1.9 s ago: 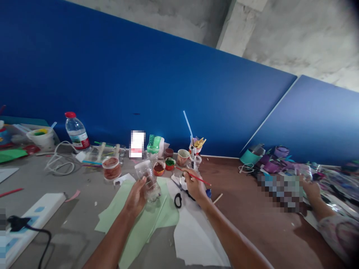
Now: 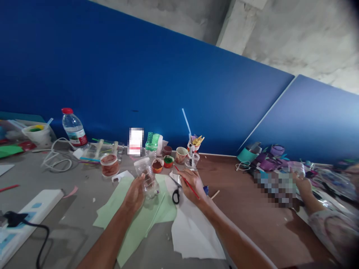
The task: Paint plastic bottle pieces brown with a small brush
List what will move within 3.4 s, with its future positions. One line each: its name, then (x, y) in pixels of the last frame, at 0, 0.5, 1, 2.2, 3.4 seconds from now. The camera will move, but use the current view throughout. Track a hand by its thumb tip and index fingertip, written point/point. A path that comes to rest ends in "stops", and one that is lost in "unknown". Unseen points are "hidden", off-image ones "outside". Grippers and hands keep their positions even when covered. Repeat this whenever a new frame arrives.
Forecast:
red paintbrush: (188, 184) (193, 177) (196, 173) (192, 179) (189, 168)
right hand: (183, 177)/(175, 174) (185, 172)/(179, 169) (187, 170)/(184, 168) (184, 173)/(179, 171) (183, 165)/(181, 165)

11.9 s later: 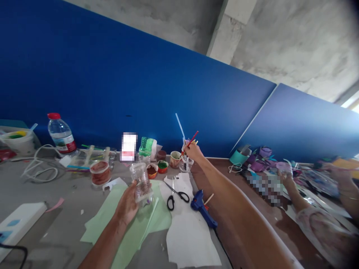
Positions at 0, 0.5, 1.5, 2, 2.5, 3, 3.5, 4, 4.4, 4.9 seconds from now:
red paintbrush: (188, 145) (197, 145) (197, 171) (183, 180) (187, 182) (175, 170) (169, 169) stops
left hand: (138, 182)/(145, 179) (138, 180)/(145, 178) (139, 180)/(146, 179) (137, 180)/(145, 179) (133, 182)/(143, 180) stops
right hand: (185, 145)/(184, 149) (192, 145)/(188, 149) (195, 166)/(195, 167) (184, 175)/(181, 175) (182, 176)/(179, 175) (167, 169)/(163, 169) (163, 169)/(158, 169) stops

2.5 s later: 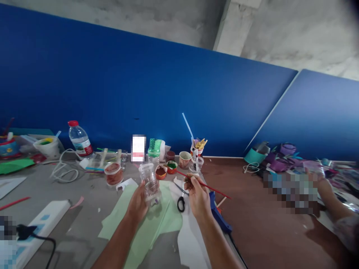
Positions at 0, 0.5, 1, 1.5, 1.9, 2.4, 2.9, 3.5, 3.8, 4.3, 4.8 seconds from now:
red paintbrush: (197, 182) (184, 170) (179, 168) (177, 171) (178, 170) (180, 169) (187, 166) (189, 166) (189, 165) (183, 163) (187, 164)
right hand: (192, 176)/(189, 175) (176, 168)/(172, 168) (173, 169)/(168, 168) (171, 171)/(166, 171) (172, 170)/(167, 170) (173, 170)/(168, 171) (180, 165)/(176, 166) (184, 163)/(185, 166) (186, 162)/(187, 165) (181, 162)/(179, 163) (178, 163)/(176, 164)

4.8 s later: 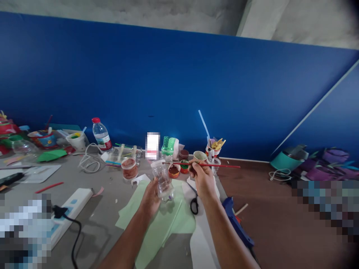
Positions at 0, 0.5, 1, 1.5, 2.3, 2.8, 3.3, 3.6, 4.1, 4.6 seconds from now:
red paintbrush: (201, 164) (201, 168) (206, 169) (208, 170) (210, 168) (214, 171) (211, 174) (215, 172) (213, 172) (208, 170)
right hand: (192, 163)/(190, 164) (186, 170)/(182, 172) (188, 167)/(183, 167) (189, 169)/(184, 171) (191, 170)/(184, 172) (192, 169)/(184, 170) (189, 171)/(182, 171) (191, 171)/(183, 172) (192, 171)/(185, 173) (192, 172)/(186, 177)

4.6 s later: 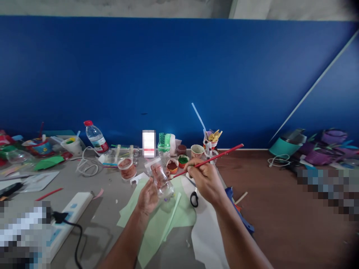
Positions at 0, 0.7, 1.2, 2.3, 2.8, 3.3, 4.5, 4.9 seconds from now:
red paintbrush: (204, 163) (195, 165) (202, 165) (203, 163) (193, 168) (202, 162) stops
right hand: (189, 166)/(183, 172) (185, 170)/(178, 176) (183, 171)/(177, 176) (184, 171)/(180, 176) (183, 174)/(178, 181) (188, 169)/(184, 175) (192, 166)/(189, 172) (192, 166)/(189, 173)

